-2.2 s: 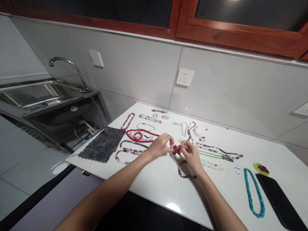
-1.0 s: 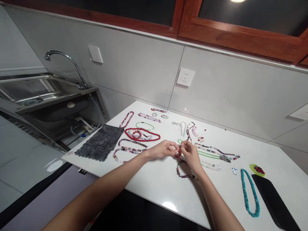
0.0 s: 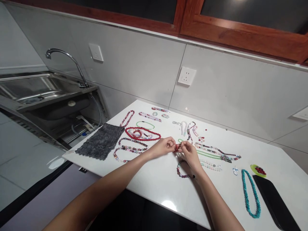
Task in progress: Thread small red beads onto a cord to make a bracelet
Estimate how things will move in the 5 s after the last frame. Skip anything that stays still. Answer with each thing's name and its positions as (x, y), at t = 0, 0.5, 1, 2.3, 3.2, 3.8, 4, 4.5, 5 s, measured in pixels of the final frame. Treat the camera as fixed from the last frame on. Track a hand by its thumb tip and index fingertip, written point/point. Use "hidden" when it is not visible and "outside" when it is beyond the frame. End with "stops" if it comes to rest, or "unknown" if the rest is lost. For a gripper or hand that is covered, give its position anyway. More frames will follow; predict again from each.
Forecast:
small red bead bracelet: (178, 148) (178, 147) (176, 148) (175, 148) (175, 150) (176, 152) (177, 153) (179, 154) (179, 155)
left hand: (176, 148)/(176, 147) (177, 148)/(176, 145) (175, 147)/(176, 147) (176, 145)/(176, 145) (176, 148)/(175, 147) (178, 152)/(177, 152) (178, 154)/(178, 153) (175, 157)/(177, 156) (177, 157)/(178, 157)

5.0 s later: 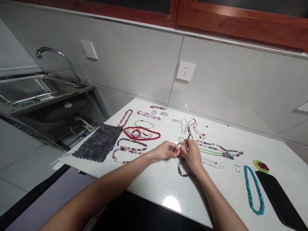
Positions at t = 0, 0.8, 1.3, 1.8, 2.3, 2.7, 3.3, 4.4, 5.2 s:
left hand: (178, 157)/(178, 156) (178, 147)/(176, 146) (178, 144)/(176, 145) (178, 147)/(178, 143) (179, 147)/(178, 148) (178, 148)/(178, 149) (178, 147)/(176, 148) (173, 149)/(175, 149) (173, 152)/(174, 152)
right hand: (184, 145)/(185, 148) (183, 142)/(183, 146) (184, 142)/(182, 146) (184, 142)/(181, 146) (183, 142)/(181, 147) (182, 145)/(182, 149) (182, 144)/(181, 144) (181, 149)/(179, 151) (180, 152)/(181, 153)

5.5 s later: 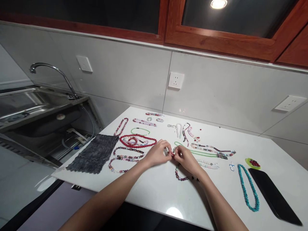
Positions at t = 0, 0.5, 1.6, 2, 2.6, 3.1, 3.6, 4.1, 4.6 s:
left hand: (169, 155)/(171, 154) (170, 155)/(171, 154) (172, 158)/(174, 156) (172, 160)/(175, 158) (173, 162)/(175, 161) (175, 162)/(174, 162) (174, 149)/(175, 150) stops
right hand: (177, 155)/(178, 156) (177, 154)/(178, 156) (177, 154)/(178, 156) (178, 153)/(179, 155) (178, 152)/(179, 154) (178, 151)/(179, 154) (179, 149)/(179, 152) stops

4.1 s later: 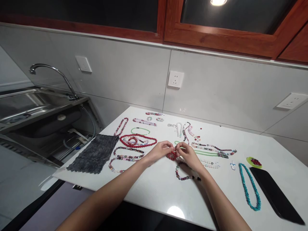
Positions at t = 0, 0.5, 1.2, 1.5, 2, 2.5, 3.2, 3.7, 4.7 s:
left hand: (175, 148)/(175, 149) (174, 148)/(175, 148) (175, 151)/(175, 152) (174, 151)/(175, 152) (174, 150)/(175, 149) (175, 151)/(174, 150) (174, 150)/(174, 151) (172, 150)/(171, 151) (172, 147)/(168, 147)

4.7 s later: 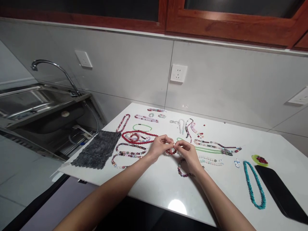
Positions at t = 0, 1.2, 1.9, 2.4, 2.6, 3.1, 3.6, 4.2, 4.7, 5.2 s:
left hand: (175, 144)/(170, 144) (176, 145)/(172, 144) (176, 148)/(176, 147) (174, 150)/(175, 149) (172, 151)/(173, 149) (171, 151)/(172, 150) (172, 156)/(174, 157) (171, 158)/(174, 159) (173, 159)/(175, 160) (173, 147)/(174, 147)
right hand: (176, 146)/(176, 148) (178, 145)/(177, 146) (178, 148)/(177, 149) (179, 150)/(178, 150) (179, 148)/(179, 149) (179, 148)/(179, 150) stops

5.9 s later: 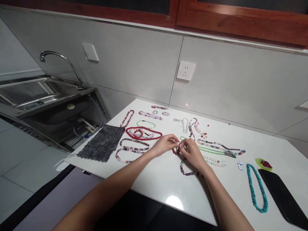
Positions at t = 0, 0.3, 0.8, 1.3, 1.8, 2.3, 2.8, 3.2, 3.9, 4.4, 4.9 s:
right hand: (183, 146)/(183, 149) (181, 147)/(182, 149) (183, 147)/(183, 149) (184, 144)/(183, 146) (183, 144)/(182, 141) (183, 142)/(182, 143) (185, 142)/(185, 138) (185, 142)/(183, 137) (182, 146)/(181, 142) (181, 148)/(180, 145) (181, 150)/(179, 147)

